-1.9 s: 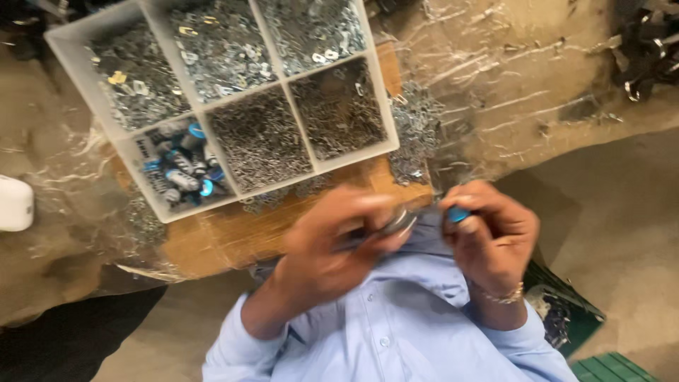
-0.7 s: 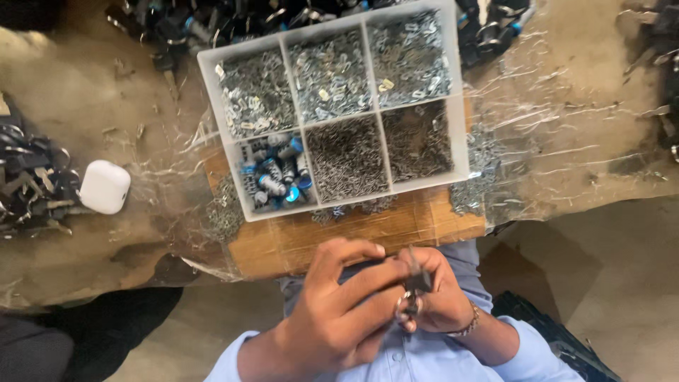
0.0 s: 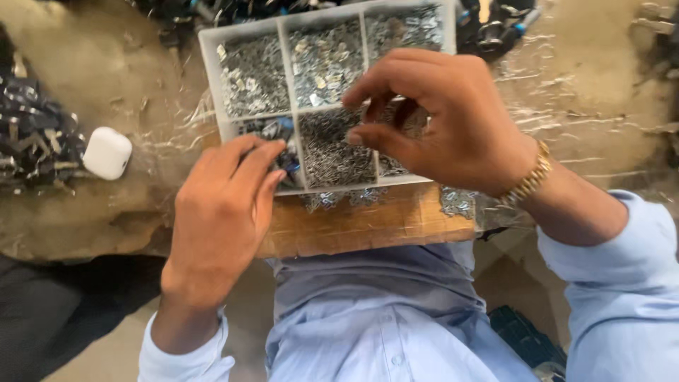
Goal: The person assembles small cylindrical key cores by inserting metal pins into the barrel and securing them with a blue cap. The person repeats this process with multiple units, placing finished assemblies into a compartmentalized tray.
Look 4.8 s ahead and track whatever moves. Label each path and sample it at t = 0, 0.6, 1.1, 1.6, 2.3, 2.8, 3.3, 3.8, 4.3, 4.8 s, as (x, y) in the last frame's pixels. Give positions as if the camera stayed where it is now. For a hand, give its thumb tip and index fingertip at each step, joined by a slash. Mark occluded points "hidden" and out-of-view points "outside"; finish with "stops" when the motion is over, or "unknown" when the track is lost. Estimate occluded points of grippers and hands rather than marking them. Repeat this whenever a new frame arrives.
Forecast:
grey lock core with blue cap: hidden (329, 176) (349, 128) (349, 140) (350, 147) (351, 127) (350, 145) (352, 122) (352, 144) (353, 138)
left hand: (274, 182)/(274, 147) (319, 203)/(329, 188) (325, 168)/(328, 143) (326, 153)/(322, 145) (335, 160)/(325, 150) (335, 149)/(331, 141) (338, 153)/(327, 145) (343, 148)/(331, 140) (332, 142)/(329, 131) (329, 153)/(317, 145)
right hand: (352, 133)/(349, 97) (351, 169)/(330, 144) (368, 130)/(350, 112) (352, 149)/(353, 120) (351, 159)/(363, 141) (354, 138)/(355, 109) (356, 155)/(359, 132) (356, 134)/(357, 103) (357, 147)/(360, 122) (356, 141)/(359, 118)

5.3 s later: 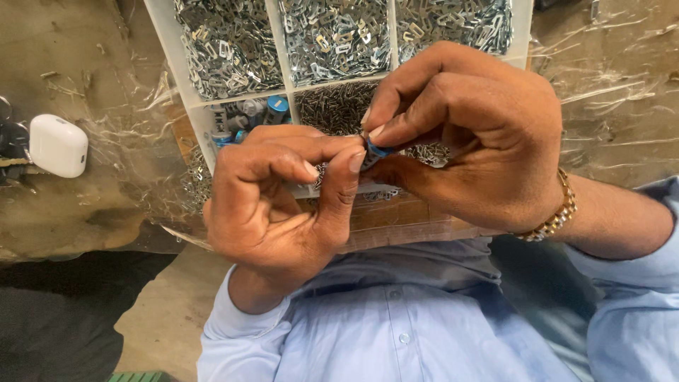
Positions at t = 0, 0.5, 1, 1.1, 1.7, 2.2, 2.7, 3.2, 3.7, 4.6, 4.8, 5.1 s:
grey lock core with blue cap: (375, 149) (371, 122) (363, 141) (367, 129) (367, 144) (371, 131) (374, 145) (369, 128) (367, 152) (370, 146) (370, 131) (372, 127)
left hand: (349, 160)/(304, 167) (341, 149)/(337, 128) (364, 147)/(334, 129) (354, 146)/(338, 128) (366, 145)/(340, 130) (352, 145)/(342, 138) (367, 148)/(350, 139) (351, 146)/(336, 133) (356, 152)/(329, 152) (354, 155)/(342, 142) (360, 145)/(341, 131) (359, 138)/(341, 136)
right hand: (368, 160)/(397, 139) (380, 134)/(383, 94) (377, 148)/(373, 125) (374, 140)/(369, 109) (375, 149)/(372, 129) (370, 135)/(379, 101) (371, 148)/(387, 123) (374, 135)/(372, 95) (373, 157)/(369, 136) (376, 150)/(365, 130) (372, 141)/(364, 109) (375, 131)/(381, 96)

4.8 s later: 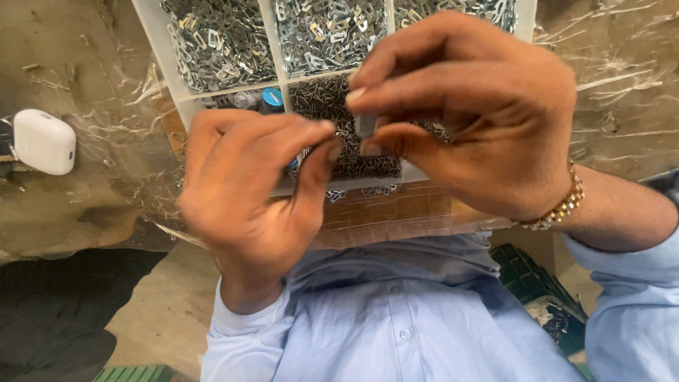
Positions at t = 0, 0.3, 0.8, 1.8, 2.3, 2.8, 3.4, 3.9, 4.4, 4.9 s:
grey lock core with blue cap: (365, 123) (368, 119) (368, 137) (367, 117) (369, 124) (360, 157) (467, 201) (544, 234) (462, 275) (660, 265)
left hand: (355, 138)/(335, 123) (353, 130)/(336, 129) (358, 149)/(340, 142) (349, 141)/(339, 126) (351, 136)/(340, 129) (354, 154)/(339, 144) (349, 172)/(338, 164) (544, 136)/(556, 127) (663, 131)/outside (494, 231)/(510, 219)
right hand: (368, 133)/(358, 99) (370, 123)/(376, 86) (370, 140)/(379, 115) (371, 127)/(369, 92) (369, 130)/(371, 96) (370, 162)/(380, 137) (366, 195)/(375, 178) (542, 251)/(570, 221) (458, 292)/(477, 270) (620, 267)/outside

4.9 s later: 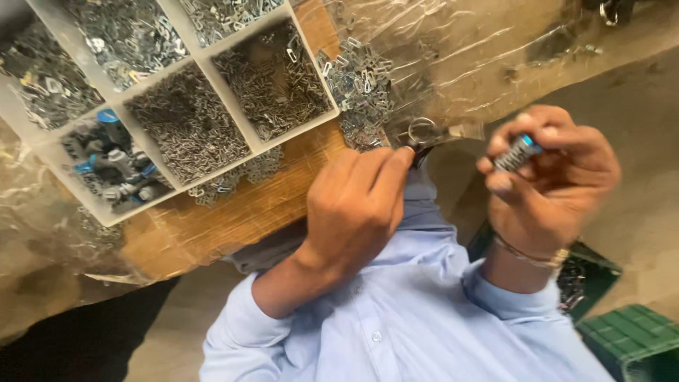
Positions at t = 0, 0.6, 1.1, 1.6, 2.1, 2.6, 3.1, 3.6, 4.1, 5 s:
grey lock core with blue cap: (515, 155) (448, 162) (377, 240) (384, 240) (329, 244) (319, 245) (307, 285) (302, 284) (317, 256) (324, 258)
black-headed keys on a ring: (426, 138) (389, 143) stops
left hand: (390, 179)/(394, 162) (323, 187)/(316, 154) (310, 219)/(306, 209) (319, 223)/(319, 200) (301, 254)/(280, 245) (297, 252)/(281, 245) (280, 297)/(268, 284) (179, 267)/(155, 253) (213, 256)/(208, 252) (269, 283)/(269, 265)
right hand: (489, 170)/(528, 136) (436, 181)/(459, 146) (378, 262)/(377, 224) (380, 263)/(383, 219) (332, 262)/(326, 230) (325, 262)/(318, 231) (321, 299)/(302, 275) (313, 297)/(294, 270) (324, 273)/(310, 244) (332, 270)/(320, 243)

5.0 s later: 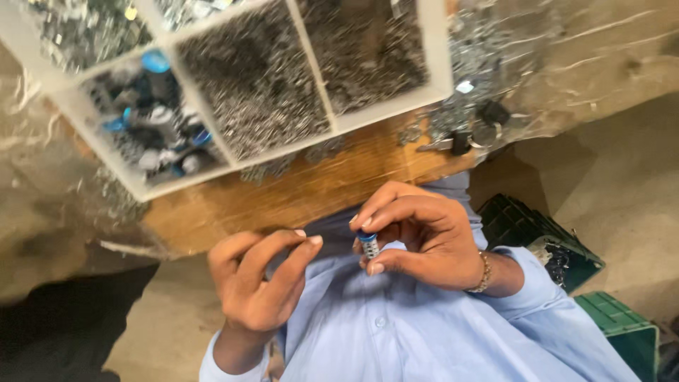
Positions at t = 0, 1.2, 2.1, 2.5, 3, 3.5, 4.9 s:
grey lock core with blue cap: (369, 245) (394, 239) (426, 236) (419, 231) (414, 224) (447, 221) (384, 221)
left hand: (298, 262)/(304, 246) (383, 264)/(392, 246) (388, 163)/(375, 156) (367, 181)/(377, 167) (408, 234)/(414, 223) (402, 197)/(396, 165) (370, 239)/(362, 234)
right hand: (375, 259)/(368, 230) (398, 267)/(395, 227) (425, 256)/(432, 221) (418, 250)/(425, 215) (413, 248)/(418, 209) (447, 243)/(453, 206) (388, 242)/(384, 205)

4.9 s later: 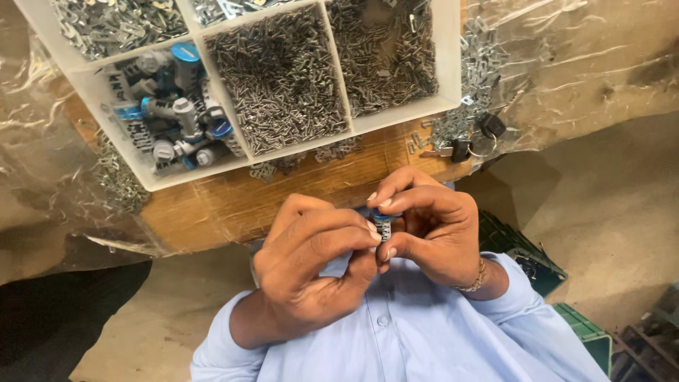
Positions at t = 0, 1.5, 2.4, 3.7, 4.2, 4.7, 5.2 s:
grey lock core with blue cap: (382, 225) (384, 226) (340, 243) (448, 233) (446, 196) (348, 245) hidden
black-headed keys on a ring: (477, 140) (477, 140) (477, 140) (477, 140) (288, 241) (288, 255) hidden
left hand: (371, 241)/(366, 235) (311, 245)/(314, 233) (275, 228)/(250, 203) (426, 259)/(428, 235) (348, 247)/(329, 218) (341, 251)/(328, 235) (199, 119)/(151, 70)
right hand: (385, 246)/(382, 210) (387, 245)/(390, 203) (347, 265)/(335, 226) (457, 242)/(457, 223) (444, 194)/(460, 184) (350, 255)/(359, 237) (347, 180)/(337, 111)

